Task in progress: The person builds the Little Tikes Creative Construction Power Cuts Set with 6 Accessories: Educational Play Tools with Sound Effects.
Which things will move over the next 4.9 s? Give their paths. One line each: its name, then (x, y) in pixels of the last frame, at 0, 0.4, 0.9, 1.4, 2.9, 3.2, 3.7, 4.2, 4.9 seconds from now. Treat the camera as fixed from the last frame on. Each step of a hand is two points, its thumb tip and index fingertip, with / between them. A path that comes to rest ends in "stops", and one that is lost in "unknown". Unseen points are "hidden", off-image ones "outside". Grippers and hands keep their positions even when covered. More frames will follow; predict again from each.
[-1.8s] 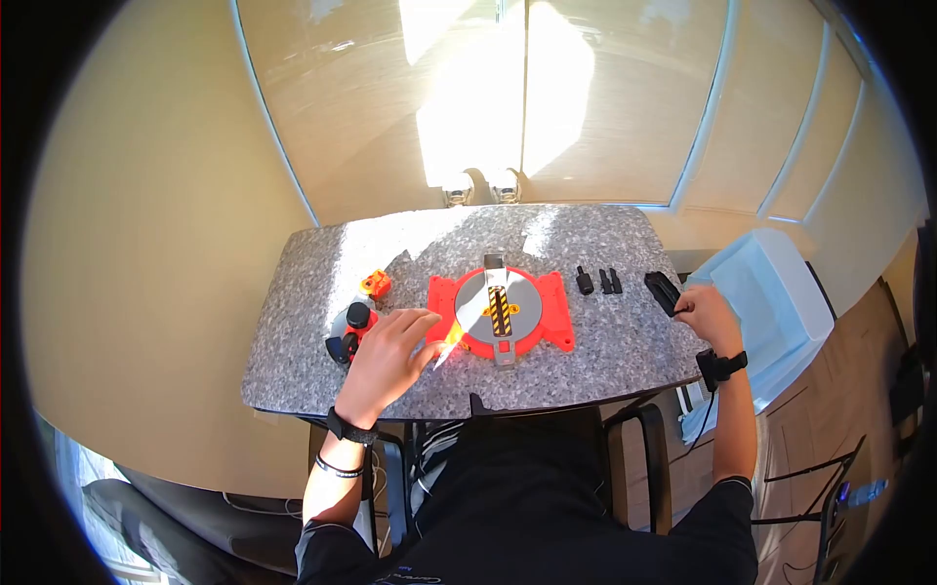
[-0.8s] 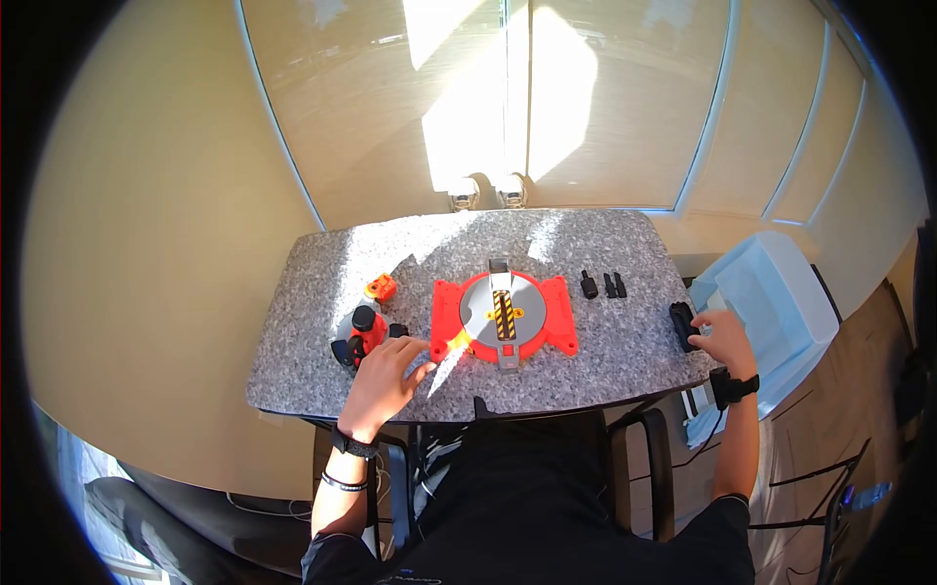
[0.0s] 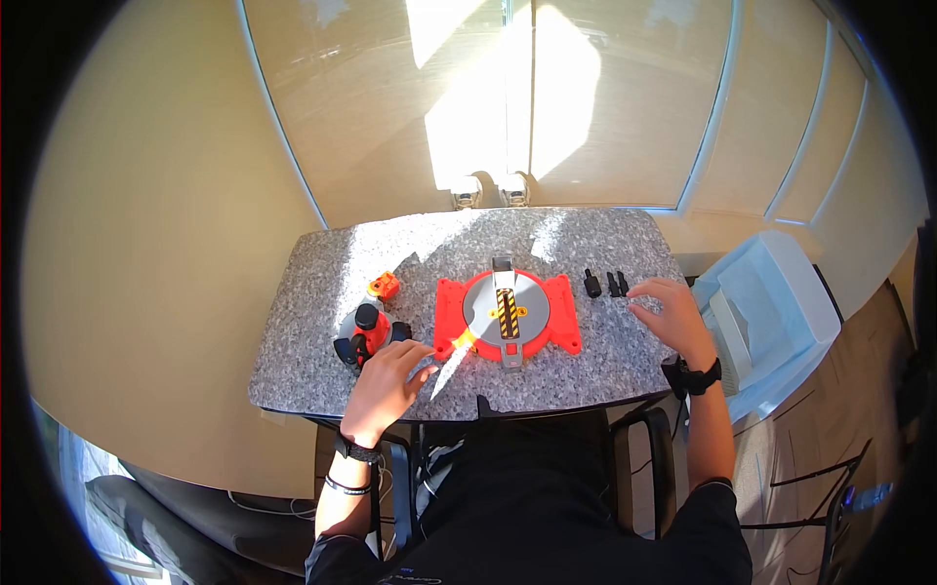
red and gray toy saw base: (507, 313) (507, 313) (507, 313) (506, 314) (488, 298) stops
black screw-in handle knob: (591, 285) (591, 285) (591, 286) (595, 293) (559, 333) (550, 346) stops
left hand: (435, 368)/(428, 349) (454, 361)/(453, 342) (469, 349)/(473, 322) (477, 352)/(487, 314) (488, 343)/(471, 307) (485, 343)/(470, 308) (484, 347)/(476, 314) (479, 354)/(483, 316) (487, 354)/(487, 320)
right hand: (634, 304)/(635, 293) (608, 298)/(605, 281) (596, 296)/(585, 280) (597, 299)/(591, 288) (561, 345)/(551, 324) (551, 360)/(543, 336) (548, 365)/(542, 341) (543, 364)/(539, 338) (542, 355)/(543, 335)

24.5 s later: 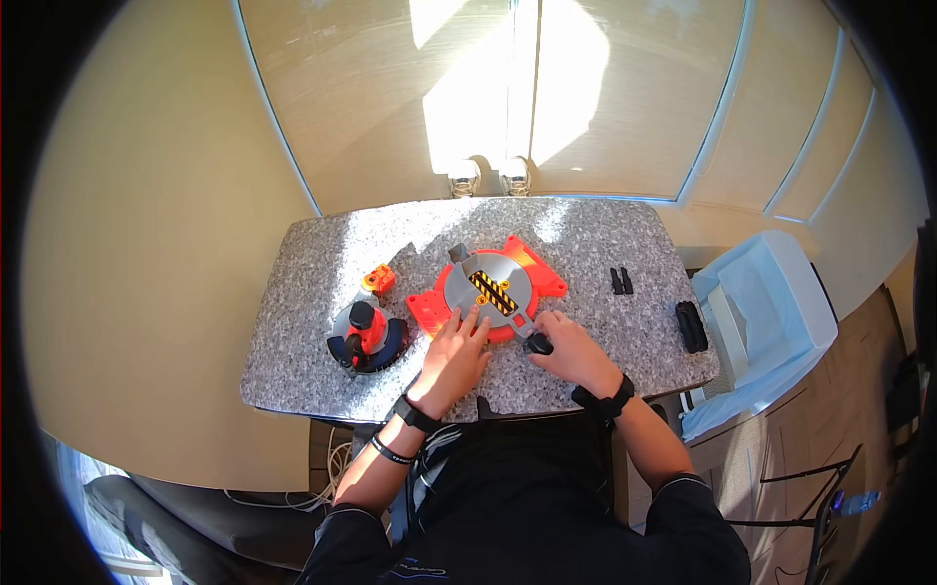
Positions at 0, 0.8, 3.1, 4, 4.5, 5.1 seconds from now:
right hand: (533, 352)/(539, 325) (532, 352)/(538, 322) (533, 351)/(543, 328) (534, 345)/(543, 333) (562, 297)/(568, 283) (551, 290)/(547, 275)

